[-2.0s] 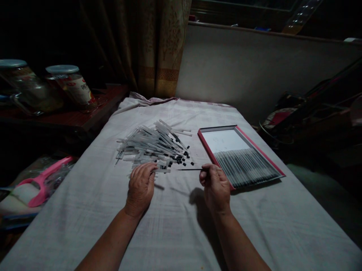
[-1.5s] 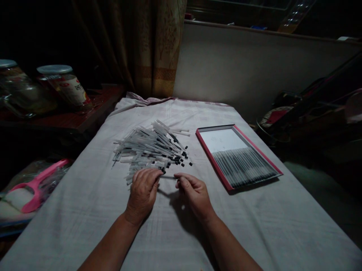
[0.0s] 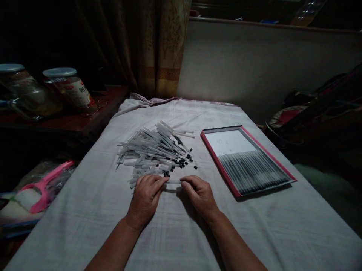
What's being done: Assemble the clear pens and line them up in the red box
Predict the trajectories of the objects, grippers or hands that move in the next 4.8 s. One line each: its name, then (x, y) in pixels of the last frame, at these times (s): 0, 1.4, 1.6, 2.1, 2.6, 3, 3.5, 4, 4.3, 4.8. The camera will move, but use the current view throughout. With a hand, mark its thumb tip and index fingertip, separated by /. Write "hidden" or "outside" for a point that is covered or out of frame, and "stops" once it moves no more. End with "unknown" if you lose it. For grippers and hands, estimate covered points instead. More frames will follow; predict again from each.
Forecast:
clear pen barrel: (170, 181) (171, 182) (171, 182) (172, 183) (174, 182) (176, 183) (189, 173) (192, 175) (188, 180) (188, 180)
clear pen cap: hidden hidden hidden hidden hidden hidden hidden (159, 173) (162, 180) (165, 184)
left hand: (162, 185)/(170, 179) (163, 186)/(170, 179) (163, 186)/(170, 179) (164, 186)/(171, 180) (167, 186)/(173, 180) (170, 188)/(177, 181) (163, 170)/(164, 168) (166, 176)/(165, 169) (164, 179)/(159, 176) (168, 182)/(163, 181)
right hand: (183, 182)/(179, 184) (186, 184)/(182, 183) (186, 184)/(182, 183) (186, 184)/(183, 186) (188, 180)/(187, 190) (188, 183)/(185, 187) (209, 178)/(205, 184) (210, 180)/(207, 177) (205, 182)/(201, 179) (205, 182)/(201, 179)

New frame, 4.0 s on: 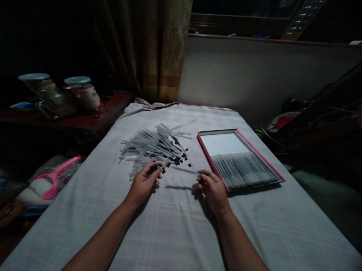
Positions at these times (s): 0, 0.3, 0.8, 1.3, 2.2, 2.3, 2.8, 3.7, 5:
clear pen barrel: (184, 170) (181, 174) (180, 175) (180, 176) (176, 183) (177, 184) (174, 185) (256, 170) hidden
clear pen cap: (155, 167) (157, 173) (159, 176) (160, 176) (164, 182) (164, 182) (165, 184) hidden hidden
left hand: (161, 169)/(161, 164) (158, 171)/(156, 170) (161, 174)/(158, 175) (165, 178)/(165, 176) (164, 182)/(165, 180) (165, 182)/(166, 181) (165, 184)/(166, 183) (164, 178)/(163, 175) (156, 169)/(156, 179)
right hand: (199, 174)/(198, 173) (194, 176)/(193, 175) (194, 176)/(193, 175) (193, 177)/(191, 176) (188, 187)/(184, 188) (187, 188)/(183, 188) (184, 188)/(179, 190) (250, 168)/(248, 168) (184, 148)/(184, 148)

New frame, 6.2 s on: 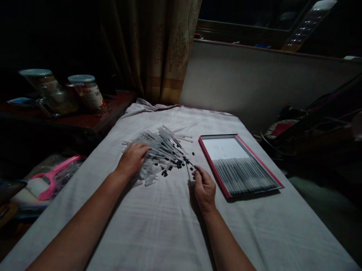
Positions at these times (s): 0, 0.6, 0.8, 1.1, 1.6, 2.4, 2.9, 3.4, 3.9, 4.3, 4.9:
black ink refill: (189, 162) (195, 169) (188, 171) (185, 176) (182, 178) hidden hidden hidden hidden hidden hidden
clear pen barrel: hidden (156, 159) (158, 175) (159, 179) (160, 181) (165, 184) (168, 187) (167, 186) (169, 190) stops
small black end plug: hidden hidden hidden hidden (192, 169) (191, 169) (179, 186) (177, 186) (177, 187) stops
left hand: (147, 154)/(152, 152) (152, 161)/(154, 157) (156, 179)/(159, 174) (157, 182)/(160, 179) (157, 184)/(160, 181) (162, 187)/(164, 183) (164, 189)/(166, 185) (164, 189)/(166, 185) stops
right hand: (197, 172)/(193, 167) (213, 168)/(207, 170) (211, 170)/(205, 172) (206, 170)/(199, 173) (203, 170)/(197, 174) (192, 171)/(192, 168) (181, 189)/(178, 186) (180, 189)/(177, 186) (180, 188)/(177, 196) (180, 190)/(177, 193) (179, 192)/(176, 191)

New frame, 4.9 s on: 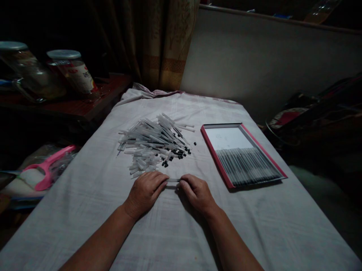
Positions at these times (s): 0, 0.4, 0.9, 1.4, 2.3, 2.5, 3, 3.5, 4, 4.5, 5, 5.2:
clear pen barrel: (170, 180) (170, 180) (172, 180) (182, 176) (190, 173) (187, 167) (196, 164) (198, 163) (201, 161) (195, 171) (189, 178) (188, 183)
clear pen cap: hidden hidden hidden hidden hidden hidden hidden (204, 208) (201, 195) (177, 175) (177, 178) (180, 181)
left hand: (166, 182)/(168, 179) (166, 183)/(169, 179) (168, 182)/(170, 179) (179, 179)/(181, 177) (187, 176)/(189, 173) (177, 162)/(176, 157) (170, 156)/(171, 155) (192, 194)/(195, 189) (199, 196)/(198, 192) (175, 177)/(178, 173) (175, 180)/(178, 178) (177, 182)/(180, 182)
right hand: (181, 183)/(178, 182) (181, 183)/(177, 180) (183, 180)/(180, 186) (192, 175)/(193, 186) (196, 172)/(192, 174) (202, 167)/(199, 170) (210, 162)/(209, 164) (214, 162)/(213, 164) (219, 161)/(216, 164) (214, 163)/(213, 168) (201, 176)/(198, 179) (196, 188)/(195, 193)

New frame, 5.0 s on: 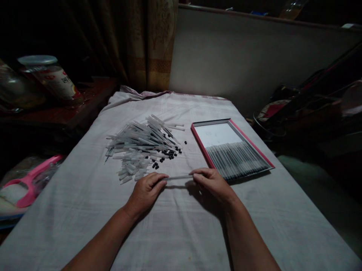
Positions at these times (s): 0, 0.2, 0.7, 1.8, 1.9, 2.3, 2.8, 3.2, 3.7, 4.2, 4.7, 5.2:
clear pen barrel: (179, 178) (178, 183) (175, 183) (244, 155) (244, 153) hidden hidden hidden hidden hidden hidden hidden
black ink refill: hidden hidden hidden hidden hidden hidden hidden (170, 137) (170, 135) (172, 135) (181, 156) (179, 161)
left hand: (166, 181)/(169, 178) (167, 183)/(171, 182) (166, 183)/(170, 183) (164, 177)/(166, 171) (165, 176)/(166, 171) (154, 168)/(159, 177) (151, 165)/(158, 173) (154, 170)/(158, 174) (151, 171)/(156, 165) (148, 169)/(153, 162) (145, 167)/(150, 162) (146, 170)/(153, 164)
right hand: (190, 175)/(189, 177) (186, 187)/(185, 192) (182, 185)/(182, 196) (241, 157)/(239, 156) (241, 155)/(240, 153) (183, 146)/(181, 144) (170, 130)/(171, 131) (179, 136)/(179, 138) (178, 142)/(175, 144) (183, 142)/(182, 142) (200, 152)/(199, 154) (195, 155)/(193, 156)

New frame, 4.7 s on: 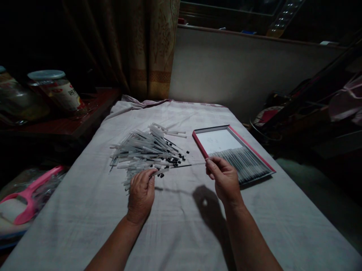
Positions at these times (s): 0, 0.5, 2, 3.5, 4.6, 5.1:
clear pen barrel: (158, 172) (159, 176) (161, 180) (169, 187) stops
small black end plug: hidden hidden (181, 173) (174, 186) stops
left hand: (152, 177)/(156, 171) (152, 180)/(159, 173) (158, 186)/(161, 179) (163, 191)/(168, 186) stops
right hand: (206, 160)/(204, 162) (201, 163)/(199, 164) (182, 174)/(177, 172) (177, 185)/(174, 191) (178, 187)/(176, 190) (177, 188)/(174, 188)

